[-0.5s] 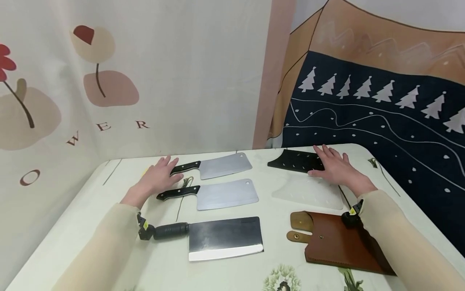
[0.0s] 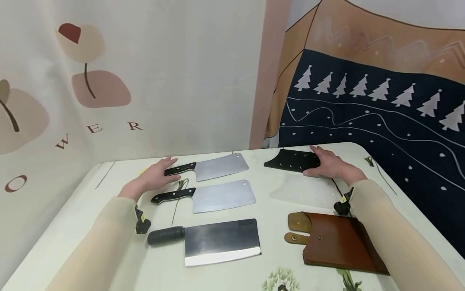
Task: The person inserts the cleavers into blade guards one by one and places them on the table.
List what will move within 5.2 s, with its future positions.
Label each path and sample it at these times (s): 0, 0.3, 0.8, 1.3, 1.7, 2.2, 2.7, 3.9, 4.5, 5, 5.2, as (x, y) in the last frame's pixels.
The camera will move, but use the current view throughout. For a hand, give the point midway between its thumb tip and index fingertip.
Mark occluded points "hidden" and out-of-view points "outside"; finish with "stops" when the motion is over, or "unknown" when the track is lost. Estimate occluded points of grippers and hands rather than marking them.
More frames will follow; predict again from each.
steel cleaver with riveted black handle: (209, 168) (209, 168) (209, 168) (208, 169) (208, 168) (208, 168) (209, 165) (220, 163) (221, 165) stops
black slotted blade guard: (292, 160) (292, 160) (292, 160) (292, 161) (292, 162) (294, 161) (298, 160) (290, 172) stops
left hand: (172, 168) (170, 168) (172, 170) (173, 171) (172, 170) (171, 171) (171, 168) (180, 168) (182, 171) (184, 174) (184, 175)
right hand: (302, 160) (300, 161) (298, 162) (298, 163) (298, 163) (300, 162) (304, 162) (295, 173) (292, 175) (294, 173) (295, 173)

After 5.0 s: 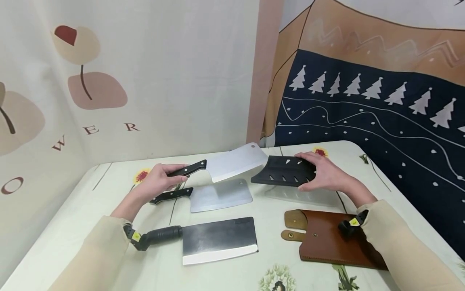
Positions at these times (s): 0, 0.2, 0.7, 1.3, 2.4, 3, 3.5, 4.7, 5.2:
steel cleaver with riveted black handle: (219, 166) (219, 167) (223, 177) (217, 184) (219, 185) (218, 187) (233, 182) (238, 177) (233, 164)
black slotted blade guard: (286, 171) (286, 171) (290, 173) (286, 181) (279, 180) (275, 181) (269, 179) (264, 178) (258, 166)
left hand: (181, 174) (181, 175) (183, 181) (176, 184) (181, 182) (183, 184) (197, 180) (207, 180) (203, 166)
right hand: (290, 172) (291, 171) (295, 172) (291, 179) (284, 178) (279, 179) (274, 176) (269, 176) (264, 164)

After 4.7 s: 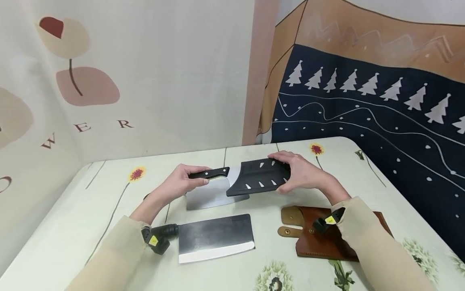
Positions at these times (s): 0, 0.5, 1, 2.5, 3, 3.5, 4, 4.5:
steel cleaver with riveted black handle: (235, 174) (230, 160) stops
black slotted blade guard: (261, 175) (254, 162) (250, 156) (251, 159) (255, 159) stops
left hand: (203, 177) (199, 164) (195, 157) (187, 159) (183, 165) (164, 179) (157, 187) (163, 192)
right hand: (265, 173) (260, 161) (258, 156) (258, 158) (276, 165) (296, 181) (302, 185) (301, 187)

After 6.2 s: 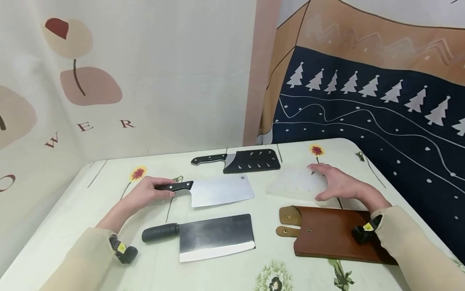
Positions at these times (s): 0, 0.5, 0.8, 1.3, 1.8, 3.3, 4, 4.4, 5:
steel cleaver with riveted black handle: (206, 192) (209, 184) (209, 180) (208, 178) (208, 177) (207, 177) (206, 181) (204, 193) (201, 200)
translucent white blade guard: (297, 183) (291, 180) (288, 180) (283, 185) (279, 185) (273, 183) (279, 184) (281, 189) (280, 198)
left hand: (168, 190) (170, 185) (171, 182) (169, 180) (169, 178) (169, 183) (166, 187) (165, 192) (162, 196)
right hand: (304, 184) (297, 179) (294, 180) (288, 183) (285, 184) (281, 184) (286, 183) (288, 188) (286, 196)

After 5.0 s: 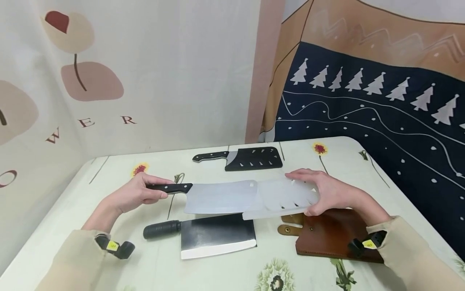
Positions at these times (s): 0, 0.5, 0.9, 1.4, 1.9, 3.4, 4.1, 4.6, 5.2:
steel cleaver with riveted black handle: (203, 197) (205, 189) (206, 193) (211, 195) (212, 200) (236, 192) (235, 187) stops
translucent white blade guard: (283, 197) (282, 188) (283, 192) (289, 193) (289, 201) (261, 193) (259, 188) stops
left hand: (164, 193) (165, 187) (167, 194) (171, 195) (176, 193) (205, 190) (194, 185) (191, 186) (166, 188)
right hand: (289, 194) (288, 187) (290, 190) (294, 191) (292, 196) (267, 190) (265, 186) (265, 188) (281, 187)

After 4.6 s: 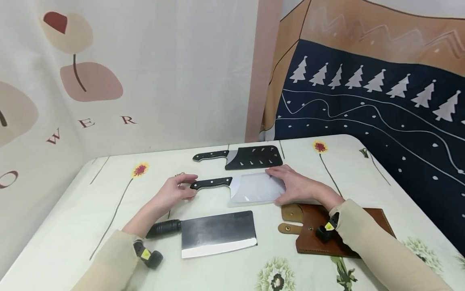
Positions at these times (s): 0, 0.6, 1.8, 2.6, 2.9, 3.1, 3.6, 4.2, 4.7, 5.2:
brown leather cleaver sheath: (331, 231) (331, 231) (331, 231) (336, 229) (337, 228) (337, 228) (336, 223) (330, 214) (317, 210) (308, 216)
left hand: (191, 185) (166, 187) (153, 227) (158, 230) (162, 231) (162, 231) (162, 227) (161, 226) (165, 223) (164, 223)
right hand: (265, 186) (281, 186) (326, 228) (327, 230) (327, 230) (327, 229) (328, 223) (320, 214) (304, 211) (295, 218)

